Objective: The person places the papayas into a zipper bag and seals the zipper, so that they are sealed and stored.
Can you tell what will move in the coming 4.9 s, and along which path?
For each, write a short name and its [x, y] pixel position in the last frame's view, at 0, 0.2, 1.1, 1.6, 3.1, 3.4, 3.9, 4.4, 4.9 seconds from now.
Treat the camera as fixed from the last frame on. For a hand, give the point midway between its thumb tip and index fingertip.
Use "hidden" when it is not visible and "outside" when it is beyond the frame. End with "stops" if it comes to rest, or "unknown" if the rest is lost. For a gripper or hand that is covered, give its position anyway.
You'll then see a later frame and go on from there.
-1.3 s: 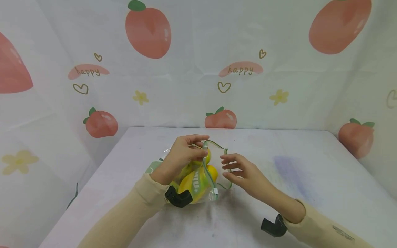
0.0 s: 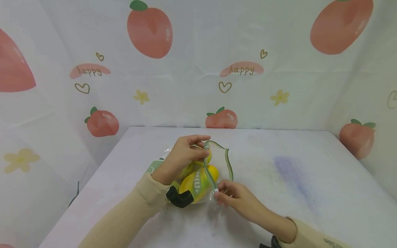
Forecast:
left hand: [209, 146] [209, 145] [201, 187] [215, 214] [214, 193] [213, 191] [217, 208] [227, 215] [218, 206]
right hand: [213, 197] [213, 196] [213, 194] [213, 194] [214, 180] [213, 163] [224, 138] [223, 137] [225, 140]

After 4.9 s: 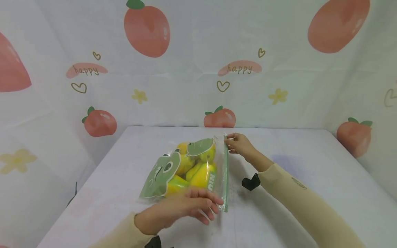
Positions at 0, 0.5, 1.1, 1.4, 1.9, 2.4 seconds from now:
clear frog-print zipper bag of papayas: [189, 171] [189, 173] [188, 175] [194, 174] [214, 169] [224, 164]
left hand: [216, 205] [166, 143] [145, 138] [147, 144] [149, 149] [148, 149]
right hand: [224, 140] [225, 145] [223, 155] [229, 154] [248, 149] [259, 147]

